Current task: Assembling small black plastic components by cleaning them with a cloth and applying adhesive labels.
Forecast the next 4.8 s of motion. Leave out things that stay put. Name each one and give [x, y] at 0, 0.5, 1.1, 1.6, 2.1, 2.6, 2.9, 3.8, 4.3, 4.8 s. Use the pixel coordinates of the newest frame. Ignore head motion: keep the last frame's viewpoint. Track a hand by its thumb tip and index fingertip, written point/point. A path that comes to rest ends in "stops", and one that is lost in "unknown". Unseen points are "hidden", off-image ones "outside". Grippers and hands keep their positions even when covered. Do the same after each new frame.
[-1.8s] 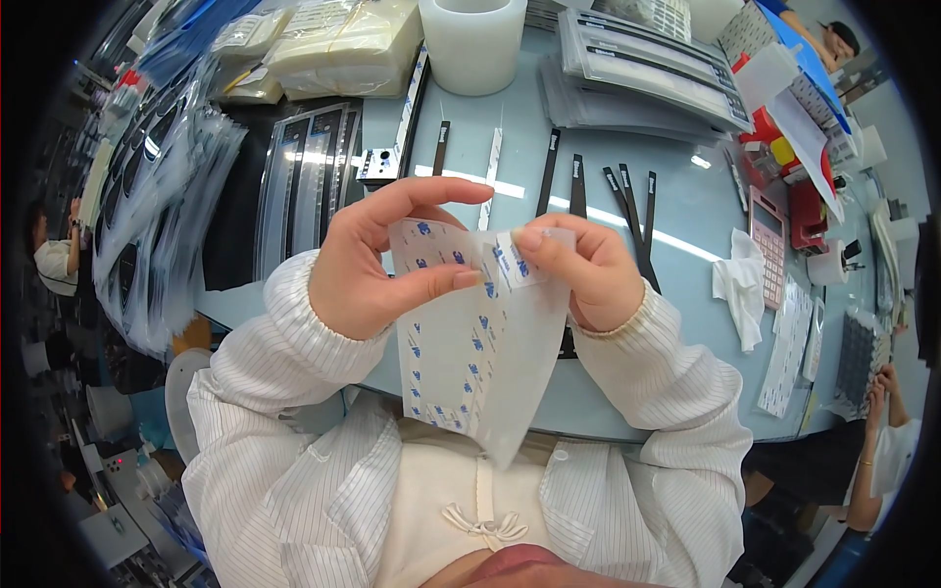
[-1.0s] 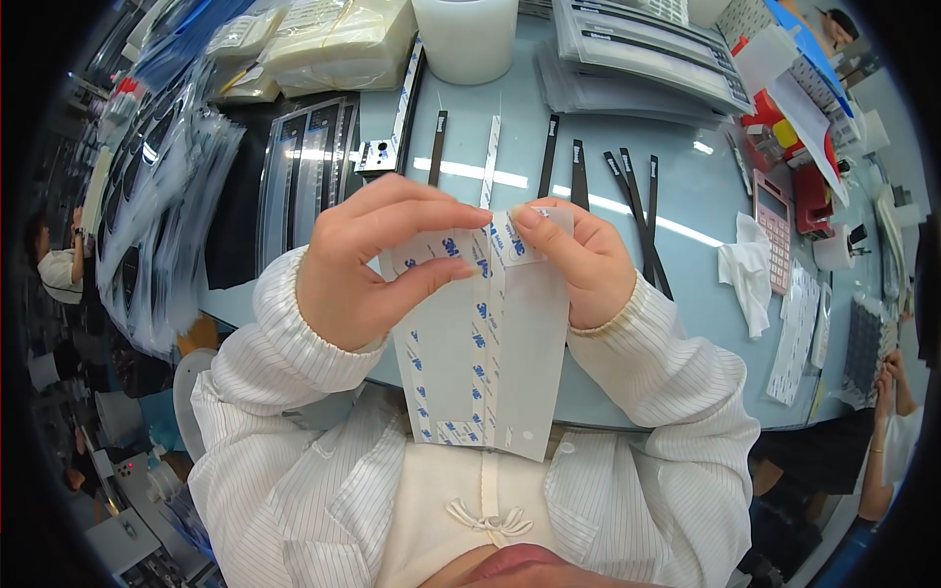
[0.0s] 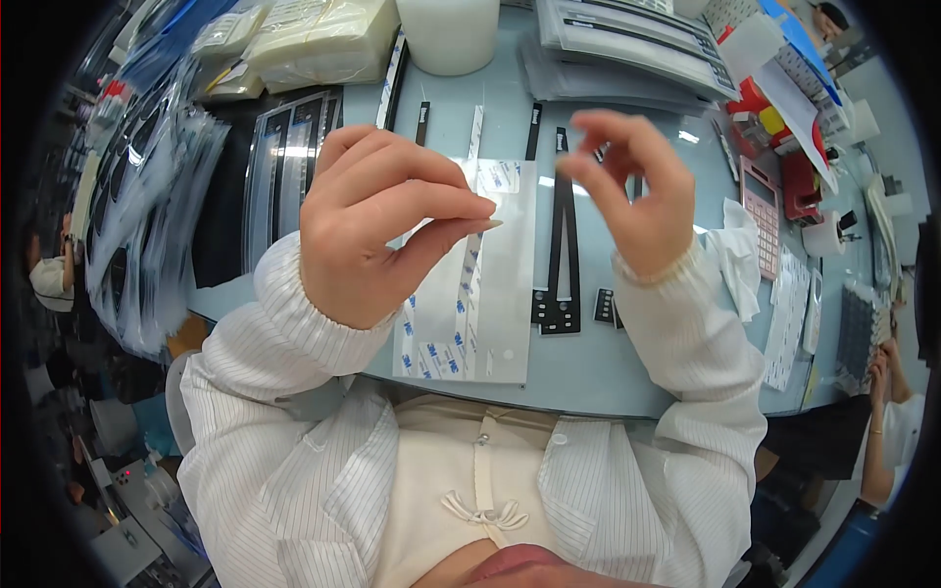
translucent label backing sheet: [468, 279] [468, 279] [468, 279] [490, 217] [470, 194] [444, 188] [446, 186] [446, 158] [279, 194] [286, 227]
white 3M adhesive label with long tail: [473, 257] [496, 239] [508, 218] [517, 225] [505, 204] [503, 179] [513, 182] [540, 232] [495, 177] [453, 184]
left hand: [463, 227]/[474, 209] [470, 221]/[483, 206] [419, 176]/[383, 111] [477, 238]/[469, 142] [484, 230]/[494, 184] [475, 216]/[473, 160] [479, 221]/[475, 159] [438, 220]/[436, 133] [263, 228]/[221, 164] [356, 340]/[342, 327]
right hand: [567, 166]/[584, 124] [500, 241]/[505, 219] [522, 220]/[526, 207] [541, 225]/[549, 208] [529, 239]/[539, 185] [512, 236]/[524, 157] [515, 231]/[529, 161] [541, 257]/[620, 151] [488, 237]/[534, 130] [447, 237]/[478, 148]

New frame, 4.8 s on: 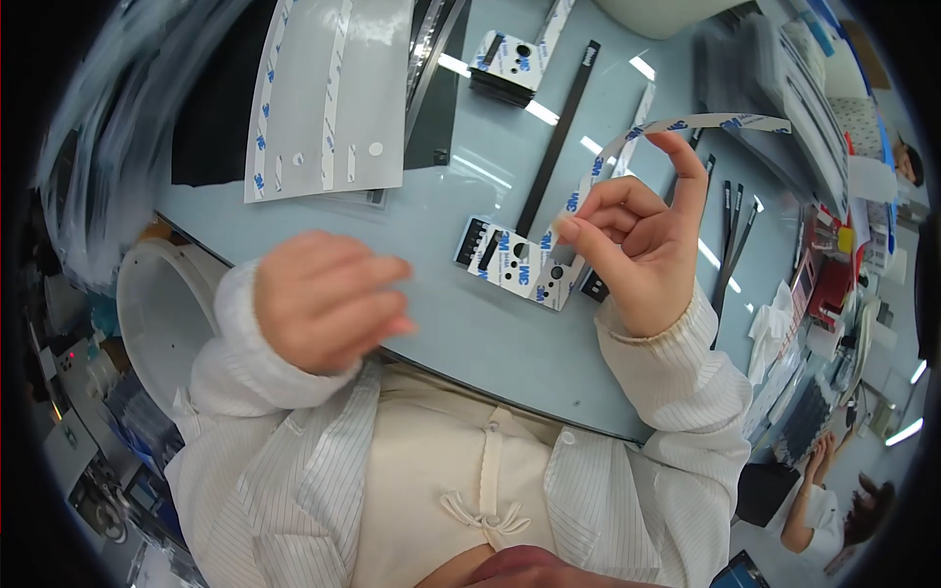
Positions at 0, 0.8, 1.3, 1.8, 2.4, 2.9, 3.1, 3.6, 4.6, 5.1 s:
white 3M adhesive label with long tail: [600, 165] [583, 177] [583, 175] [581, 174] [582, 174] [581, 174] [581, 174] [581, 174] [562, 178] [544, 195]
black plastic component with long tail: [550, 159] [550, 159] [550, 159] [550, 159] [550, 159] [550, 159] [550, 159] [550, 159] [529, 151] [533, 176]
left hand: [403, 318]/[390, 300] [422, 330]/[418, 310] [419, 331]/[417, 312] [415, 331]/[413, 312] [417, 331]/[415, 311] [420, 332]/[416, 312] [420, 333]/[418, 312] [421, 324]/[442, 298] [462, 340]/[496, 295] [443, 352]/[484, 308]
right hand: [572, 229]/[641, 136] [557, 230]/[637, 134] [555, 231]/[637, 129] [551, 231]/[636, 127] [554, 231]/[637, 129] [554, 228]/[635, 129] [553, 230]/[636, 130] [555, 229]/[635, 130] [539, 236]/[612, 146] [549, 213]/[596, 140]

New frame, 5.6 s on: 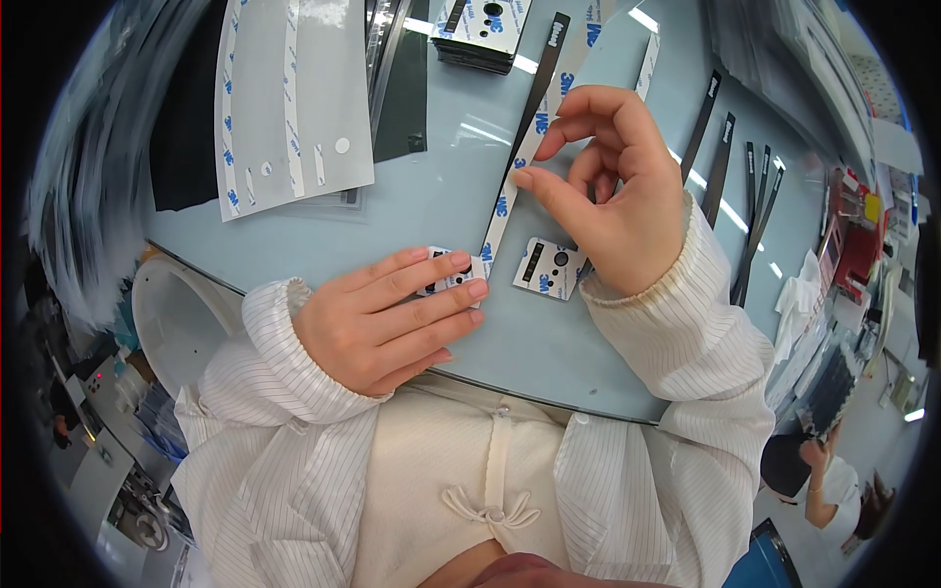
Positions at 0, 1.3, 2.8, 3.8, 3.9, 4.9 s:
long-tailed component with white 3M backing: [641, 85] [641, 85] [641, 85] [641, 85] [641, 85] [633, 196]
left hand: [426, 347]/[468, 312] [430, 346]/[466, 307] [448, 354]/[478, 312] [444, 351]/[479, 310] [444, 351]/[479, 310] [439, 330]/[472, 297]
right hand: [530, 182]/[561, 113] [531, 165]/[558, 119] [531, 179]/[540, 97] [553, 101]/[570, 35] [554, 96]/[572, 32] [538, 337]/[542, 261]

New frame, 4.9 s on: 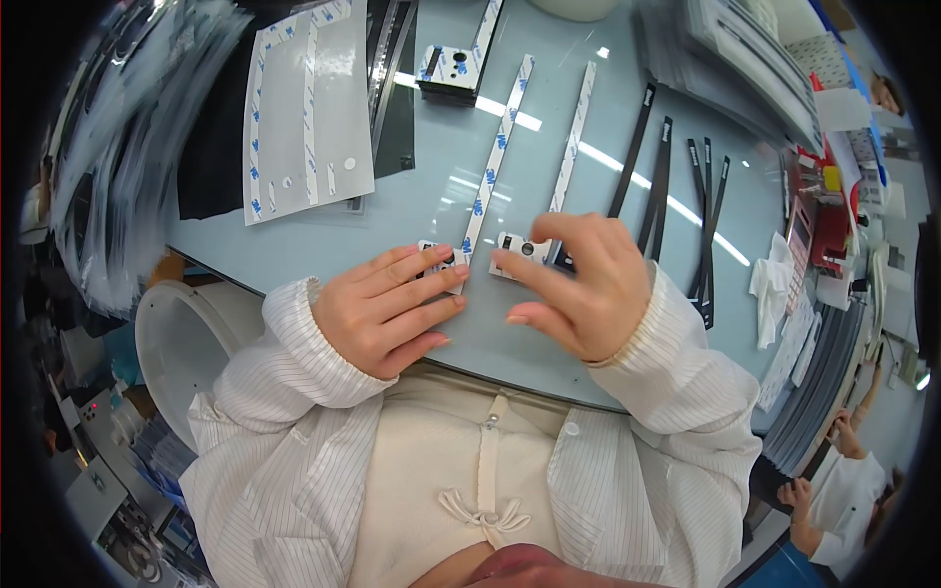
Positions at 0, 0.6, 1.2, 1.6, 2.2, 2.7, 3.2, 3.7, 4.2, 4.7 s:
translucent label backing sheet: [307, 112] [307, 112] [306, 86] [294, 82] [774, 400] [622, 327] [665, 241] [639, 377] [612, 404] [607, 411]
white 3M adhesive label with long tail: [493, 169] [523, 143] [534, 139] stops
black plastic component with long tail: [493, 169] [523, 143] [534, 139] stops
long-tailed component with white 3M backing: [565, 173] [624, 196] stops
black plastic component with long tail: [625, 176] [625, 176] [625, 176] [602, 194] [632, 201] [669, 211] stops
left hand: [430, 331]/[457, 294] [459, 231]/[485, 210] [298, 109]/[250, 72] [275, 99]/[222, 51] [469, 299]/[437, 59] [548, 257]/[714, 150] [531, 154]/[521, 77] [590, 327]/[591, 287] [588, 363]/[595, 327] [594, 350]/[581, 324]
right hand: [514, 318]/[513, 253] [661, 288]/[651, 273] [587, 322]/[613, 261] [544, 351]/[557, 280] [705, 390]/[814, 186] [631, 335]/[630, 293] [596, 372]/[597, 300] [678, 290]/[669, 282] [620, 293]/[603, 292] [600, 283]/[600, 254]

